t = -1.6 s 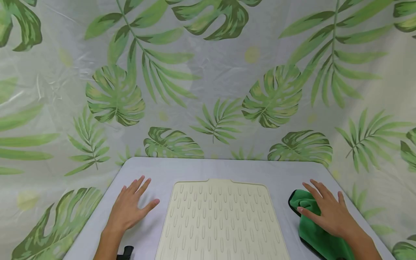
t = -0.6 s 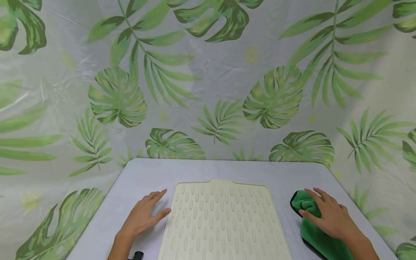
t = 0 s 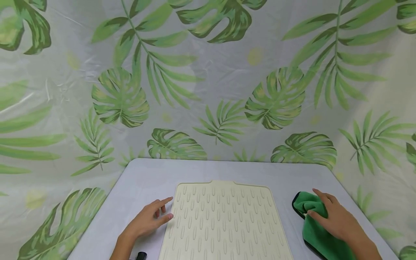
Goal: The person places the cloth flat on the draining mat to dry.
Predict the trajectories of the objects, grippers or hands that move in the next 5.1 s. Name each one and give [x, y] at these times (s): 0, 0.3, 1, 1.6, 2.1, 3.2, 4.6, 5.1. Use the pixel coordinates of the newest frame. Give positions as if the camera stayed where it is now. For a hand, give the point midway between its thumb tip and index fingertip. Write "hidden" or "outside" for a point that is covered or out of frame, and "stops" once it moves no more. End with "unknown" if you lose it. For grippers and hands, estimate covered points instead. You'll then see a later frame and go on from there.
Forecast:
green cloth with black trim: [318, 230] [319, 230] [318, 231] [318, 231] [316, 229] [300, 223] [257, 218] [243, 216]
left hand: [176, 205] [177, 211] [178, 217] stops
right hand: [312, 199] [316, 203] [314, 208] [313, 209] [311, 207] [293, 198] [250, 192] [236, 191]

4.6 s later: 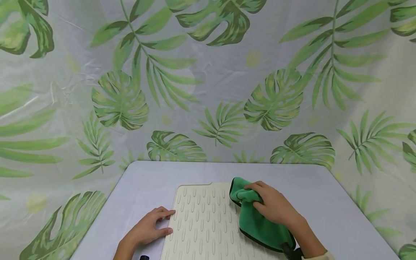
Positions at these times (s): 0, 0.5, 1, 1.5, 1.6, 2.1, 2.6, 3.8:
green cloth with black trim: [257, 219] [244, 217] [232, 219] [231, 223] [231, 223] [232, 224] [235, 221] [235, 221]
left hand: [178, 218] [178, 218] [178, 218] [178, 218] [178, 218] [178, 219] [180, 217] [206, 198]
right hand: [250, 193] [237, 192] [227, 194] [224, 199] [224, 200] [227, 199] [237, 191] [242, 193]

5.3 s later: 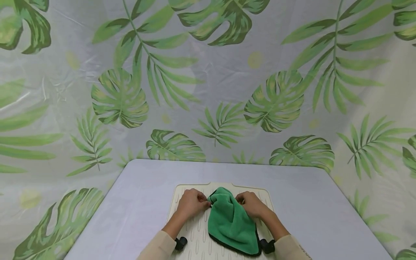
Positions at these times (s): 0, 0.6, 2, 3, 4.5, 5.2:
left hand: [212, 201] [213, 200] [202, 196] [202, 205] [199, 199] [188, 190]
right hand: [236, 203] [236, 203] [245, 195] [250, 200] [249, 195] [253, 191]

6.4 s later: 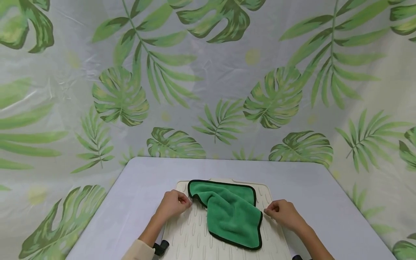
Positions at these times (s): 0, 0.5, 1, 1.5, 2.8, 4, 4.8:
green cloth with black trim: [230, 214] [230, 214] [230, 214] [228, 214] [225, 215] [222, 219] [222, 218]
left hand: [193, 203] [205, 205] [208, 206] [197, 208] [191, 223] [178, 233] [182, 239]
right hand: [267, 211] [266, 225] [261, 228] [267, 224] [271, 237] [273, 244] [275, 248]

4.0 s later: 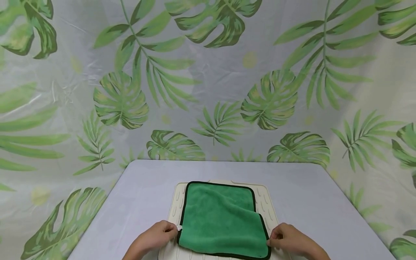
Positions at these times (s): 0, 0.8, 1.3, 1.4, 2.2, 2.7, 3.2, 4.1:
left hand: [178, 234] [182, 239] [178, 253] [179, 251] [184, 195] [189, 185] stops
right hand: [272, 243] [273, 247] [274, 251] [273, 248] [260, 196] [254, 189] [254, 192] [255, 187]

